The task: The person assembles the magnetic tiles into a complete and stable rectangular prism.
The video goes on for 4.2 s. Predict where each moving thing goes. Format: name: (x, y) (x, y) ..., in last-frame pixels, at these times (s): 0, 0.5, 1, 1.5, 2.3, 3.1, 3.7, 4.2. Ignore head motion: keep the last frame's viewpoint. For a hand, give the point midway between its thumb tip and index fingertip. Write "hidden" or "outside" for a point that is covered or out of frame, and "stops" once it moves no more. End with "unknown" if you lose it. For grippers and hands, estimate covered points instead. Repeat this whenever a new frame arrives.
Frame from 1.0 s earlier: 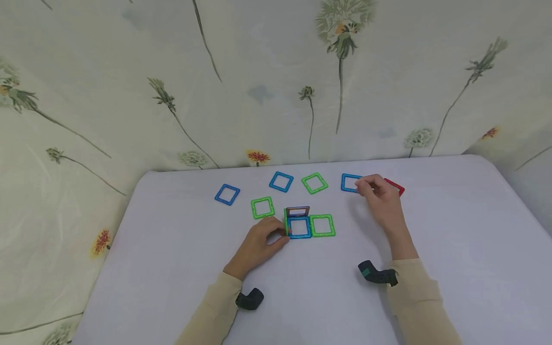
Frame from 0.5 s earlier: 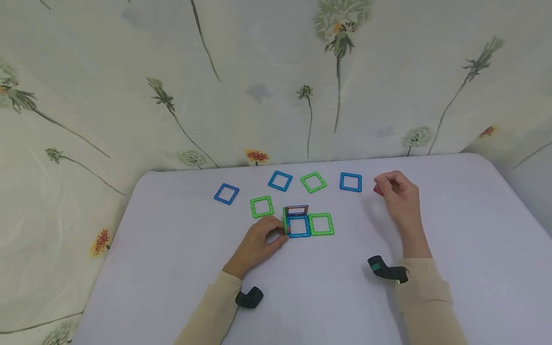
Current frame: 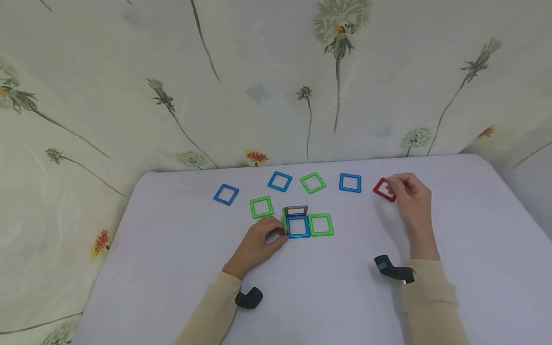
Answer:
right hand: (396, 178) (400, 181) (397, 186) (395, 190) (395, 195) (402, 189) (407, 186) (410, 184)

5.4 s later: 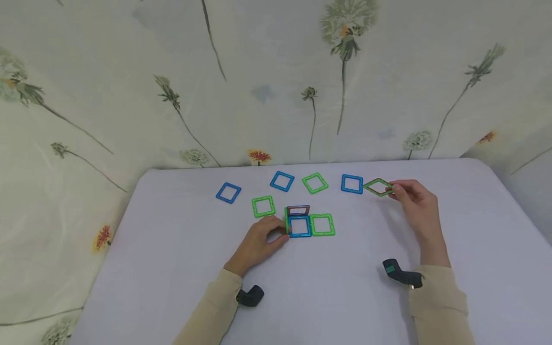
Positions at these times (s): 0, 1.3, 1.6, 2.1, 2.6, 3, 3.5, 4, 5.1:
red and green square magnetic tile: (379, 187) (358, 192) (351, 194) (343, 198) (337, 201) (334, 202) (332, 204) (330, 205) (325, 208)
right hand: (398, 185) (375, 188) (369, 190) (361, 193) (355, 196) (353, 197) (350, 198) (348, 199) (342, 201)

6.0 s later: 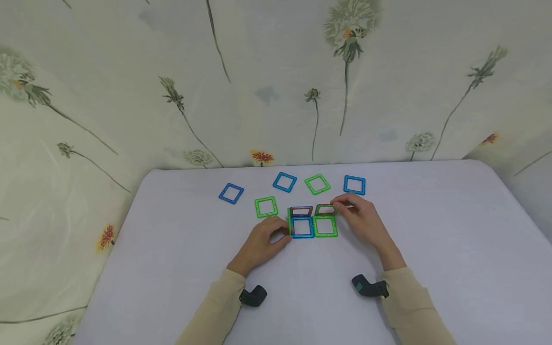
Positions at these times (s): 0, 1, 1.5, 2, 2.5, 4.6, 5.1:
right hand: (342, 204) (340, 204) (338, 204) (338, 204) (338, 205) (360, 193) (362, 196)

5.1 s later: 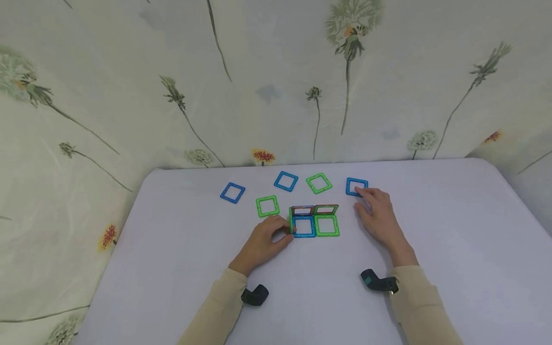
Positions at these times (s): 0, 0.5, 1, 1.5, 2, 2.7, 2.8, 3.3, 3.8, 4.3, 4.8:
red and green square magnetic tile: (325, 209) (325, 209) (325, 209) (325, 209) (324, 205) (324, 198) stops
blue square magnetic tile: (357, 187) (356, 195) (357, 196) (356, 194) (359, 197) (360, 200) (360, 200) (360, 200) (354, 204) (349, 207) (348, 208)
partly built magnetic tile box: (313, 221) (313, 222) (313, 221) (313, 220) (313, 218) (313, 211) stops
left hand: (303, 232) (303, 232) (303, 232) (303, 230) (303, 228) (305, 223) stops

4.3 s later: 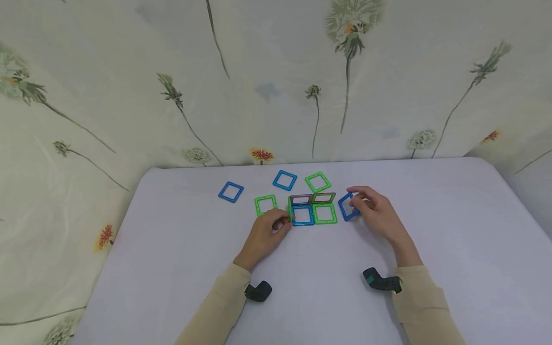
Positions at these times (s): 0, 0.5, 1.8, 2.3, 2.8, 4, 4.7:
right hand: (358, 193) (357, 194) (351, 195) (349, 195) (347, 195) stops

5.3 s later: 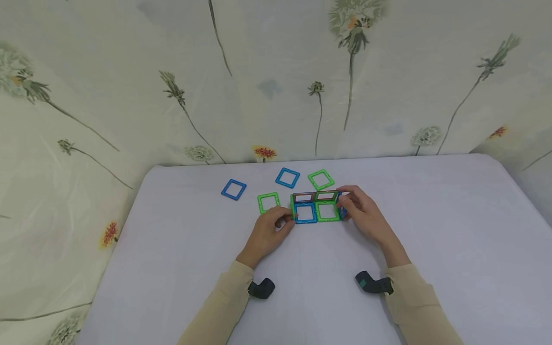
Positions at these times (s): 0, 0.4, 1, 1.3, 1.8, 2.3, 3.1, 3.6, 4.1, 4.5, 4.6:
green square magnetic tile: (321, 179) (321, 179) (321, 179) (321, 179) (321, 179) (321, 179) (322, 181) (330, 182) (340, 173) (355, 169) (359, 169)
right hand: (347, 193) (350, 192) (354, 196) (354, 193) (352, 189) (345, 185) (343, 187) (345, 188) (358, 177) (373, 173) (376, 173)

